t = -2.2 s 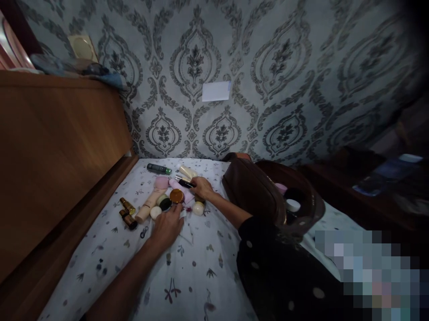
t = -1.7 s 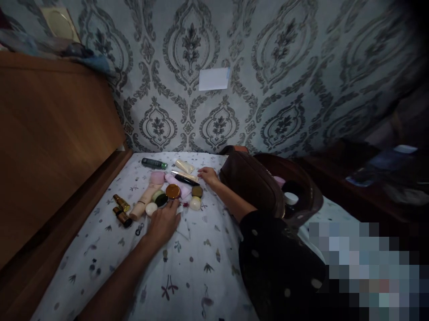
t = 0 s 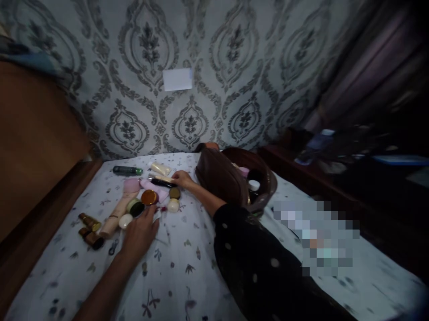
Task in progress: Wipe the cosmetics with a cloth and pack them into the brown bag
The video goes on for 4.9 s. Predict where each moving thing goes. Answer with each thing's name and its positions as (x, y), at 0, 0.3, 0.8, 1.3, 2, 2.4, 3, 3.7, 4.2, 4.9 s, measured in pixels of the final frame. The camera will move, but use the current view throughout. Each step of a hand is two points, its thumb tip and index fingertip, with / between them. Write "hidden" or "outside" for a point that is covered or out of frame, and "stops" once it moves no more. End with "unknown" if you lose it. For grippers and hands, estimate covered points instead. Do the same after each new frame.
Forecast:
cream tube with gold cap: (164, 177) (164, 175) (166, 171) (143, 251) (196, 256) (223, 230) (211, 223) (193, 239) (177, 251) (159, 233)
white wiping cloth: (159, 227) (160, 225) (162, 228) (161, 220) (169, 233) (181, 245) (184, 249) (172, 233) (177, 234) (184, 237)
left hand: (155, 219)/(157, 210) (156, 217)/(158, 208) (155, 218)/(158, 209) (159, 215)/(159, 199) (179, 233)/(178, 228) (184, 229)/(184, 232) (187, 229)/(176, 211) (170, 213)/(164, 205) unknown

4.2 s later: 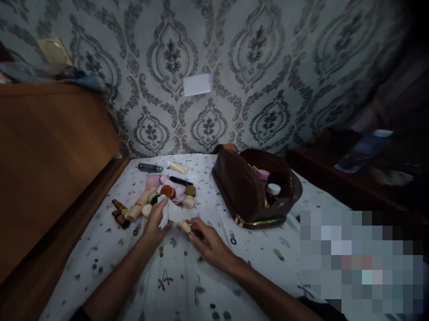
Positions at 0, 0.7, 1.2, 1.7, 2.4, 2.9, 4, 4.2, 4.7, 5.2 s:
cream tube with gold cap: (186, 227) (190, 204) (196, 203) (189, 203) (191, 223) (186, 217) (191, 214) (191, 216) (195, 208) (246, 202)
white wiping cloth: (189, 226) (195, 229) (195, 233) (196, 232) (175, 209) (172, 206) (173, 209) (174, 209) (167, 217) (184, 224)
right hand: (189, 234)/(184, 226) (190, 233)/(187, 217) (197, 218)/(192, 214) (191, 220)/(193, 222) (191, 221)/(190, 219) (192, 222)/(193, 220) (194, 222)/(197, 219) (191, 224)/(193, 221) (204, 213)/(207, 209) (264, 199)/(269, 186)

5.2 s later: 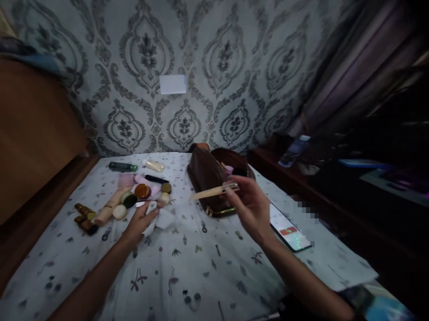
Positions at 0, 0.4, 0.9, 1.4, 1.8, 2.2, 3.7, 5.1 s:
cream tube with gold cap: (213, 192) (252, 166) (240, 174) (236, 180) (235, 180) (236, 180) (233, 178) (233, 178)
white wiping cloth: (160, 218) (161, 219) (163, 219) (163, 220) (164, 221) (163, 221) (164, 221) (115, 196)
left hand: (161, 209)/(160, 206) (163, 209)/(162, 206) (166, 208)/(163, 207) (164, 209)/(162, 208) (164, 210)/(164, 209) (165, 210)/(164, 209) (165, 212)/(165, 210) (110, 188)/(110, 185)
right hand: (226, 188)/(230, 177) (261, 161)/(261, 148) (240, 173)/(231, 162) (239, 174)/(230, 169) (237, 172)/(236, 170) (242, 174)/(236, 173) (242, 181)/(243, 160) (142, 196)/(140, 185)

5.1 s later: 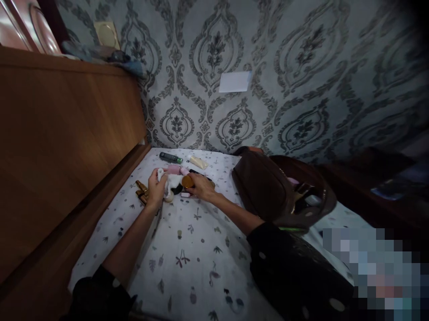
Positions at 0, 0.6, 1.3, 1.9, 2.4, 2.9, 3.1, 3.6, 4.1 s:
white wiping cloth: (170, 182) (184, 189) (187, 201) (179, 199) (170, 195) (184, 208) (180, 202) (196, 214) (198, 213)
round gold jar: (188, 182) (198, 214) (188, 210) (179, 206) stops
small jar with dark green lid: (177, 189) (177, 189) (177, 189) (181, 181) (181, 185) stops
red lip gloss with silver cap: (187, 194) (189, 194) (191, 194) hidden hidden (189, 197) (194, 200) (207, 216) (207, 222)
left hand: (168, 174)/(166, 172) (182, 182)/(184, 181) (189, 210)/(191, 205) (179, 199)/(180, 201) (173, 189)/(173, 193) (184, 209)/(185, 203) (180, 204)/(182, 199) (197, 200)/(201, 197) (204, 205)/(202, 210)
right hand: (188, 188)/(187, 178) (192, 224)/(196, 203) (206, 204)/(196, 195) (180, 185)/(182, 176) (181, 188)/(180, 177) (194, 201)/(191, 199) (193, 205)/(194, 208) (211, 217)/(205, 210) (210, 222)/(204, 222)

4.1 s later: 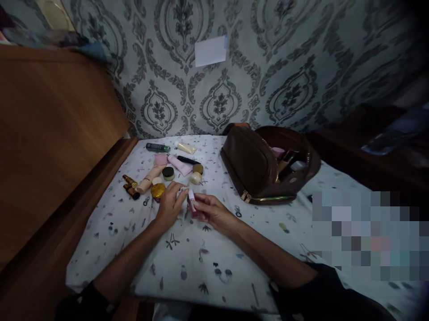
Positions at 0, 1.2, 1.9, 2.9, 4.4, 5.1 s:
white wiping cloth: (182, 195) (181, 191) (195, 205) (190, 200) (191, 202) (195, 210)
red lip gloss with silver cap: (193, 202) (194, 199) (200, 191) (196, 198) (196, 195) (193, 195)
left hand: (187, 187)/(186, 192) (181, 192)/(186, 185) (187, 208)/(202, 203) (182, 202)/(194, 196) (186, 205)/(195, 198) (191, 213)/(201, 208)
right hand: (191, 202)/(188, 202) (195, 199)/(191, 195) (200, 191)/(197, 187) (196, 199)/(192, 191) (198, 196)/(193, 196) (197, 196)/(193, 193)

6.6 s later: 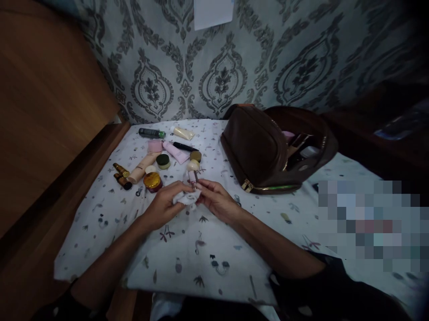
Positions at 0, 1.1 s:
white wiping cloth: (188, 197) (176, 184)
left hand: (186, 200)/(194, 194) (179, 185)/(180, 179)

